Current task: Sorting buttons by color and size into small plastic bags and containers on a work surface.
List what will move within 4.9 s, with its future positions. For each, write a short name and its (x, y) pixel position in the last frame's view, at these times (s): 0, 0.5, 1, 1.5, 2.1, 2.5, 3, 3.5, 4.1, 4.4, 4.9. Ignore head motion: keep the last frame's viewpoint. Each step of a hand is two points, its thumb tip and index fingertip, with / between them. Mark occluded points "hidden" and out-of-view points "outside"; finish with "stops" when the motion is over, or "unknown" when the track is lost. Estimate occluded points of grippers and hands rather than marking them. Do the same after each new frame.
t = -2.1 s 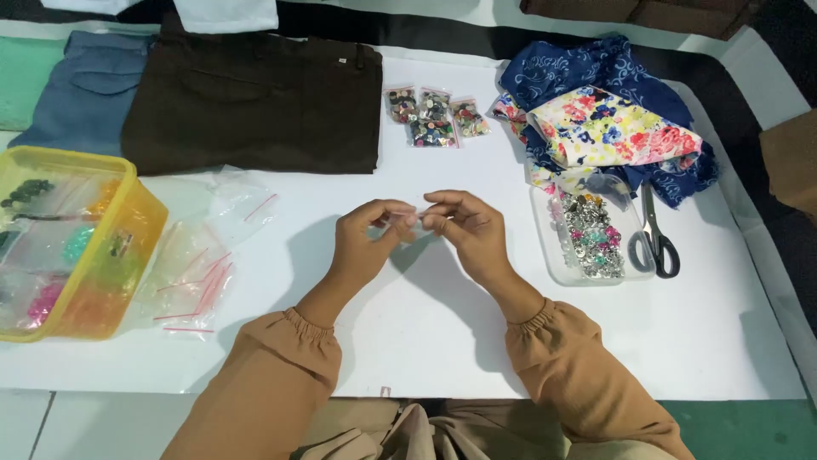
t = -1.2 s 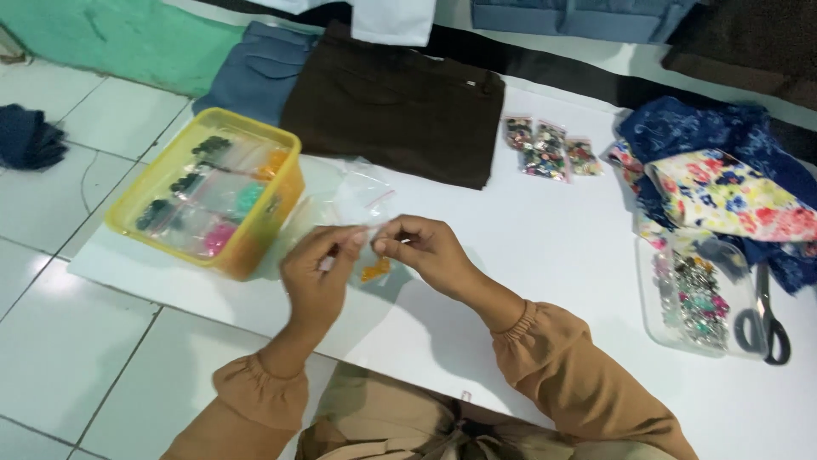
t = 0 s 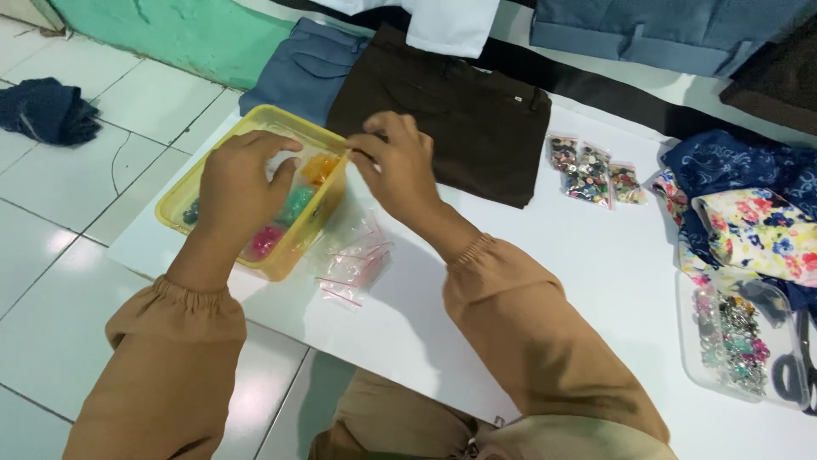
pink button: hidden hidden hidden hidden hidden hidden (763, 299) (613, 290) (587, 273) stops
pink button: hidden hidden hidden hidden hidden hidden outside (665, 318) (603, 275) stops
left hand: (289, 161)/(299, 149) (539, 252)/(555, 237) (718, 344)/(727, 336) (737, 314)/(746, 314) (767, 338)/(781, 339) (759, 336)/(765, 343) (752, 304)/(763, 296) (605, 294)/(610, 285) (582, 277)/(591, 259) (654, 317)/(678, 310) (752, 335)/(754, 339)
right hand: (357, 155)/(352, 149) (587, 262)/(584, 256) (791, 331)/(790, 314) (794, 337)/(786, 319) (793, 366)/(792, 355) (791, 364)/(792, 358) (814, 344)/outside (658, 316)/(668, 317) (606, 286)/(612, 271) (727, 318)/(725, 304) (768, 363)/(766, 354)

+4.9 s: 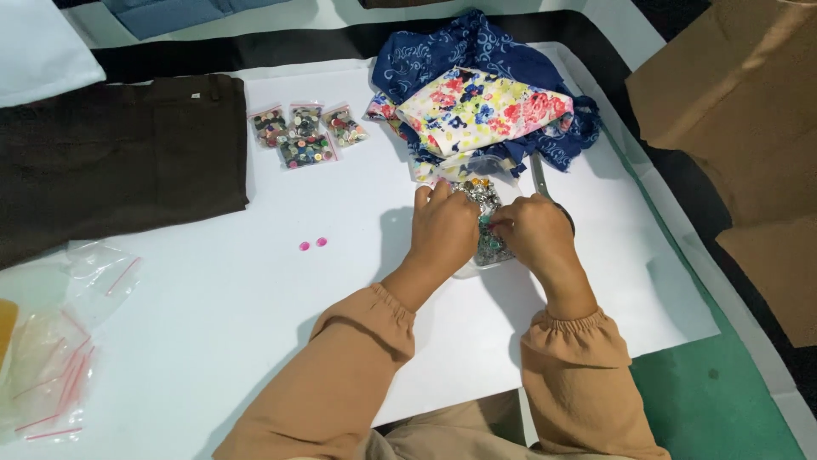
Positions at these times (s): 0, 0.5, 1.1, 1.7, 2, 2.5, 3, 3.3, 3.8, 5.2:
pink button: hidden hidden hidden (414, 206) (338, 242) (308, 247) stops
left hand: (469, 217)/(473, 219) (462, 225)/(469, 228) (471, 218)/(482, 213) (411, 213)/(422, 201) (336, 250)/(343, 239) (297, 261)/(300, 246) (303, 254)/(305, 243) (365, 247)/(372, 236) (441, 193)/(444, 195) (441, 195)/(447, 186)
right hand: (501, 228)/(497, 222) (501, 231)/(496, 223) (497, 233)/(496, 228) (506, 197)/(499, 187) (446, 208)/(437, 209) (326, 257)/(322, 253) (332, 243)/(329, 238) (464, 164)/(458, 155) (459, 186)/(455, 186) (456, 192)/(457, 189)

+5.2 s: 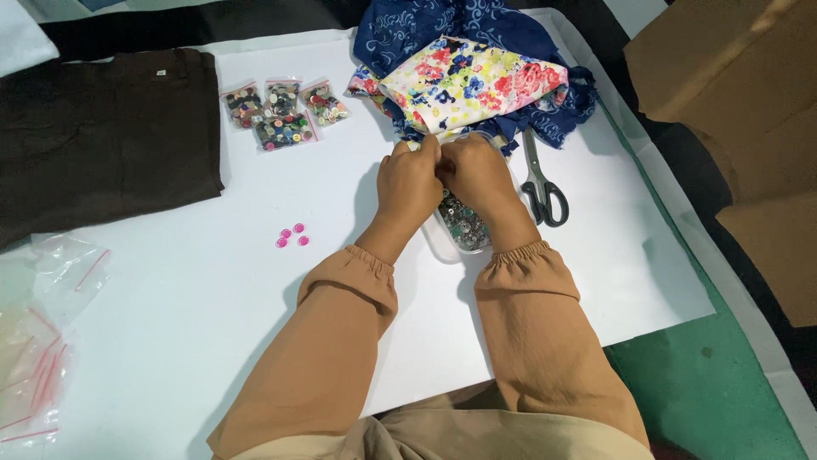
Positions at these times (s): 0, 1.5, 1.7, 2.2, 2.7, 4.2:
pink button: hidden hidden (283, 256) (305, 247) (284, 258) (284, 257)
left hand: (426, 174)/(432, 165) (274, 261)/(276, 258) (279, 264)/(279, 254) (302, 249)/(305, 248) (290, 261)/(285, 256) (280, 273)/(276, 259)
right hand: (442, 171)/(443, 168) (303, 257)/(297, 248) (305, 258)/(298, 248) (446, 181)/(435, 173) (444, 196)/(437, 190) (313, 267)/(307, 260)

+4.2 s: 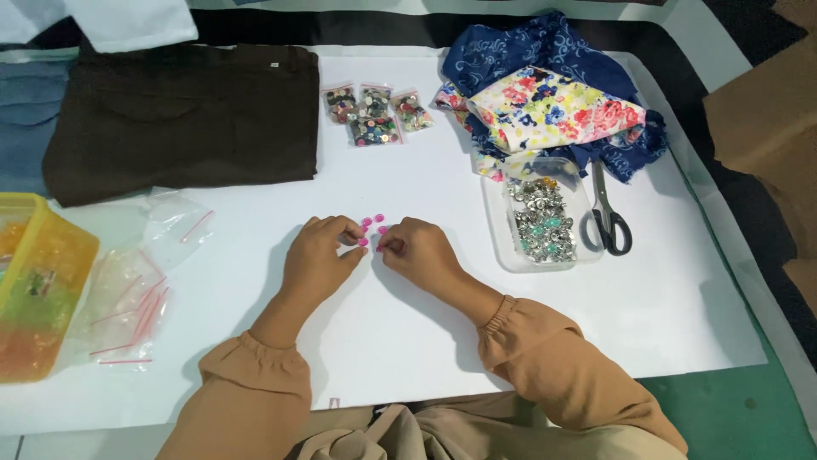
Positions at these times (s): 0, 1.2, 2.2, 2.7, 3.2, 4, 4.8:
small clear zip bag with red seal: (176, 222) (176, 222) (206, 174) (238, 179) (271, 199) (275, 210) (283, 212)
pink button: (379, 217) (379, 217) (379, 217) (379, 217) hidden hidden (364, 207)
left hand: (361, 252)/(361, 239) (164, 280)/(156, 258) (180, 155)/(194, 157) (224, 186)/(219, 183) (282, 207)/(255, 168) (291, 211)/(272, 182) (299, 218)/(280, 187)
right hand: (389, 252)/(384, 245) (197, 235)/(189, 231) (233, 186)/(226, 183) (237, 175)/(236, 168) (281, 184)/(269, 177) (367, 207)/(355, 199) (364, 212)/(354, 208)

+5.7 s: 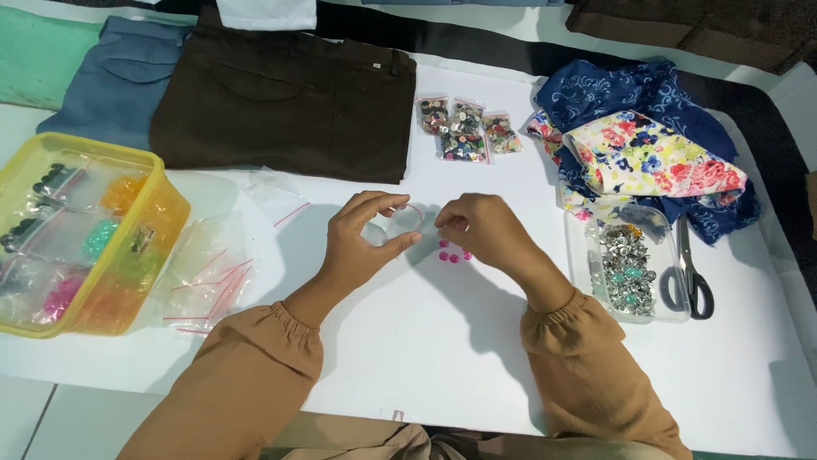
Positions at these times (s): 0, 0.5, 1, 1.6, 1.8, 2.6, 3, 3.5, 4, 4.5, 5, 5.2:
small clear zip bag with red seal: (400, 224) (400, 225) (399, 226) (401, 228) (403, 229) (403, 231) (406, 233) (409, 237) (408, 239) (416, 244) (410, 255) (409, 257)
pink button: (443, 243) (444, 243) (445, 243) (418, 218) hidden hidden hidden hidden hidden hidden hidden hidden
pink button: (463, 248) (463, 248) (463, 248) (463, 248) (463, 248) (468, 254) (460, 217) (415, 230) hidden hidden hidden hidden
pink button: (443, 256) (443, 256) (449, 245) (420, 220) hidden hidden hidden hidden hidden hidden hidden hidden
pink button: (466, 256) (466, 256) (466, 256) (466, 256) (466, 256) (469, 258) (461, 219) (416, 234) hidden hidden hidden hidden
pink button: (453, 258) (453, 258) (453, 258) (453, 258) (453, 258) (453, 258) (453, 258) (454, 259) (454, 260) (450, 203) hidden hidden
left hand: (417, 234)/(407, 199) (416, 236)/(408, 202) (417, 235)/(408, 201) (422, 242)/(412, 209) (421, 240)/(412, 205) (419, 242)/(412, 205) (423, 247)/(411, 202) (431, 254)/(418, 204) (423, 246)/(410, 199) (425, 249)/(413, 199) (416, 244)/(417, 198) (413, 239)/(416, 199)
right hand: (445, 230)/(438, 222) (449, 250)/(443, 240) (445, 250)/(442, 241) (412, 226)/(413, 203) (455, 224)/(452, 208) (474, 259)/(468, 252) (458, 228)/(458, 216) (418, 235)/(416, 219) (459, 266)/(455, 257) (451, 210)/(450, 196) (433, 249)/(426, 233) (425, 237)/(425, 231)

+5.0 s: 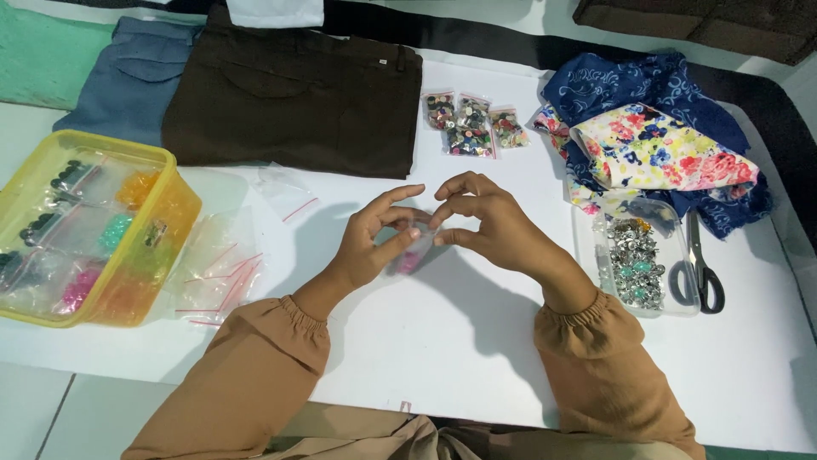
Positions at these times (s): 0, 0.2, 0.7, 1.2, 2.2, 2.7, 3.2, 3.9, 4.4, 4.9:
small clear zip bag with red seal: (415, 244) (414, 247) (400, 247) (175, 292) (69, 294) hidden hidden hidden hidden hidden
left hand: (421, 234)/(421, 189) (418, 229)/(421, 190) (399, 246)/(401, 211) (151, 299)/(68, 256) (47, 288)/(45, 293) (89, 269)/(73, 251) (514, 268)/(525, 260) (622, 246)/(626, 237) (623, 240)/(631, 235) (631, 241)/(636, 234)
right hand: (437, 238)/(430, 223) (429, 227)/(429, 220) (411, 214)/(410, 195) (197, 281)/(188, 229) (70, 289)/(75, 293) (286, 238)/(272, 229) (656, 209)/(654, 197) (651, 254)/(647, 241) (655, 244)/(647, 235) (666, 258)/(661, 244)

